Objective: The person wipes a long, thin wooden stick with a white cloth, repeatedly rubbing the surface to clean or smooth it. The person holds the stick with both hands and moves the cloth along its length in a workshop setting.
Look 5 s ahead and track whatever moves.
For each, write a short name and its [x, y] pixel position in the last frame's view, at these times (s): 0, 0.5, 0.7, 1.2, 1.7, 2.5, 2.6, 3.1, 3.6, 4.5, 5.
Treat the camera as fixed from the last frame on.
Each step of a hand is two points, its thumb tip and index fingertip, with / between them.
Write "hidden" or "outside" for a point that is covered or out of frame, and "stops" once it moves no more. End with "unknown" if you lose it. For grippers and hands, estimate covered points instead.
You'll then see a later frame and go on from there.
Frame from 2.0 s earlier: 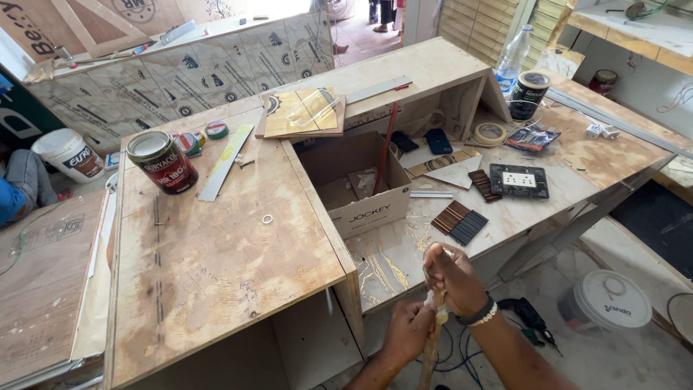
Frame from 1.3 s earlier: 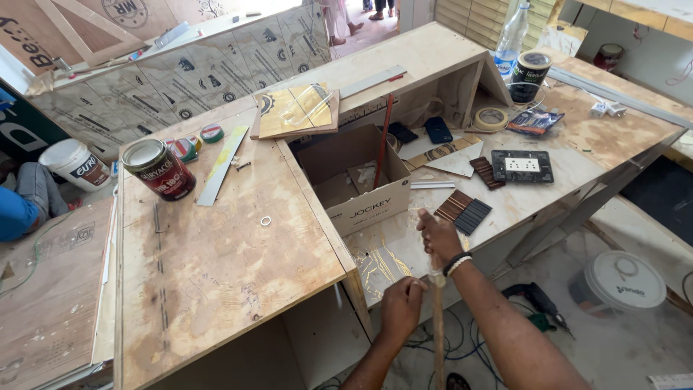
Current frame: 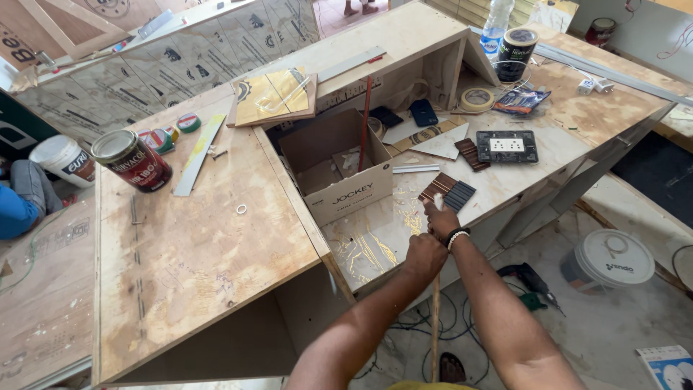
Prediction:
long thin wooden stick: [436, 292] [430, 293] [423, 298] [412, 298] [412, 295] [409, 300] [410, 303] [410, 317] [410, 324] [418, 336] [429, 347]
small white cloth: [436, 233] [427, 237] [417, 247] [398, 257] [399, 257] [407, 279] [408, 281] [404, 296] [405, 306] [418, 316] [427, 354]
left hand: [434, 254]/[430, 255] [425, 263]/[420, 260] [418, 267]/[408, 265] [400, 271]/[393, 274] [401, 267]/[395, 276] [407, 225]/[410, 225] [408, 231]/[415, 239] [408, 233]/[409, 254] [402, 231]/[407, 250] [422, 273]/[421, 295] [436, 316]/[421, 328]
right hand: [424, 200]/[427, 213] [415, 205]/[418, 221] [404, 204]/[406, 221] [378, 206]/[383, 223] [385, 208]/[388, 225] [414, 254]/[400, 241] [421, 262]/[407, 247] [415, 281]/[404, 275] [410, 284]/[405, 279] [431, 299]/[407, 303] [429, 310]/[411, 313]

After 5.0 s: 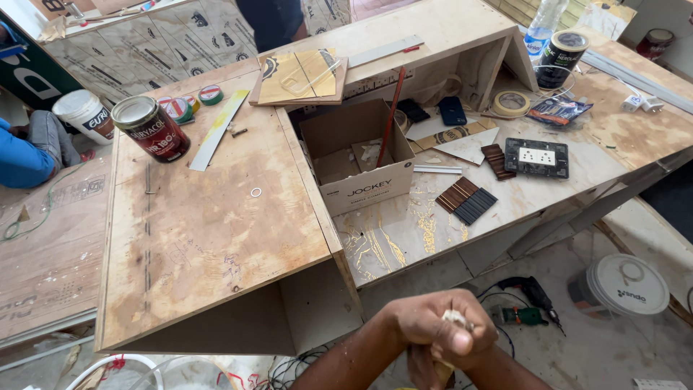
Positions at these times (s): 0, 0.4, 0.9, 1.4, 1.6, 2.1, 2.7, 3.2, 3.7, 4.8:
long thin wooden stick: [444, 363] [440, 342] [431, 311] [421, 308] [425, 310] [423, 315] [420, 299] [420, 299] [423, 298] [426, 303]
small white cloth: [442, 370] [443, 320] [429, 281] [421, 277] [422, 276] [418, 288] [416, 265] [417, 262] [421, 261] [425, 266]
left hand: [462, 340]/[442, 348] [457, 266]/[445, 290] [434, 214]/[435, 237] [423, 210]/[425, 228] [419, 214]/[424, 235] [408, 227]/[414, 251] [415, 207]/[417, 228] [418, 202]/[420, 223] [420, 204]/[422, 226] [423, 218]/[432, 237]
right hand: [444, 320]/[425, 321] [450, 291]/[422, 297] [445, 260]/[427, 261] [439, 251]/[420, 262] [442, 256]/[420, 256] [431, 292]/[414, 268] [412, 271]/[414, 258] [411, 264]/[425, 262] [413, 272]/[429, 262] [420, 279]/[434, 271]

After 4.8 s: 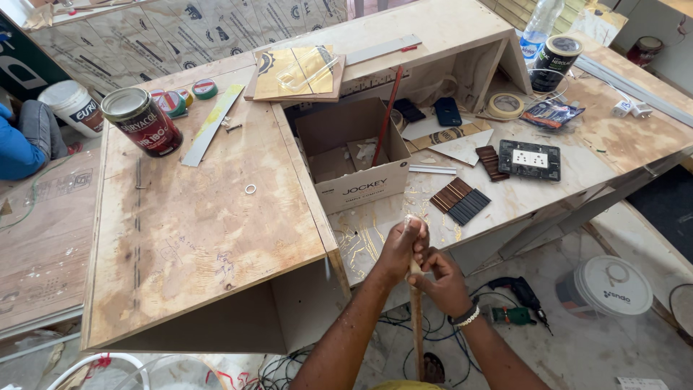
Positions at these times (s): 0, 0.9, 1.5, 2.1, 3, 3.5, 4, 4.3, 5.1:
long thin wooden stick: [416, 303] [406, 298] [398, 248] [426, 292] [434, 295] [428, 274] [427, 274] [418, 275] [423, 273]
small white cloth: [415, 266] hidden hidden [421, 282] [427, 286] [410, 246] [415, 241] [408, 243] [413, 240]
left hand: [414, 219]/[423, 238] [414, 232]/[408, 222] [396, 265]/[391, 261] [415, 297]/[425, 287] [443, 297]/[437, 299] [427, 243]/[405, 214] [428, 253]/[411, 230] [416, 250]/[404, 229] [423, 251]/[409, 232]
right hand: [410, 280]/[423, 272] [404, 265]/[409, 249] [407, 265]/[404, 257] [439, 289]/[416, 303] [431, 309]/[425, 307] [425, 283]/[417, 292] [420, 273]/[415, 279] [413, 270]/[406, 278] [417, 270]/[412, 275]

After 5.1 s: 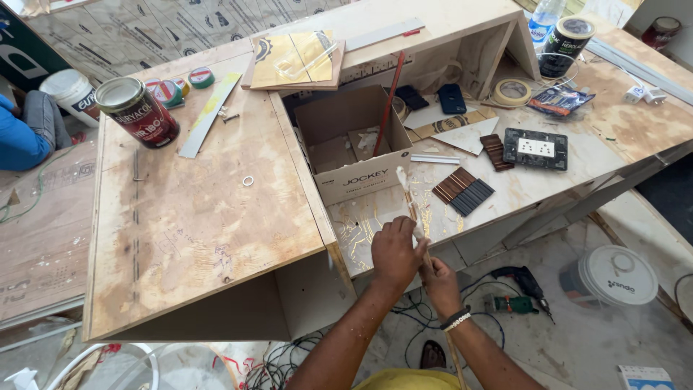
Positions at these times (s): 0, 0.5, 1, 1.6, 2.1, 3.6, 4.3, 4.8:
long thin wooden stick: [428, 264] [424, 267] [431, 261] [418, 269] [417, 258] [428, 265] [435, 277] [436, 275]
small white cloth: [418, 232] [414, 233] [421, 228] [408, 220] [412, 221] [429, 220] [439, 217] [438, 222]
left hand: [427, 243]/[414, 223] [421, 238]/[407, 224] [427, 238]/[414, 218] [418, 224]/[404, 213] [417, 221]/[407, 216] [435, 220]/[427, 215] [448, 233]/[435, 208] [448, 236]/[434, 217]
right hand: [421, 261]/[416, 267] [417, 262]/[413, 264] [424, 258]/[420, 256] [421, 246]/[407, 251] [415, 247]/[404, 252] [429, 242]/[419, 253] [439, 244]/[428, 248] [439, 247]/[428, 256]

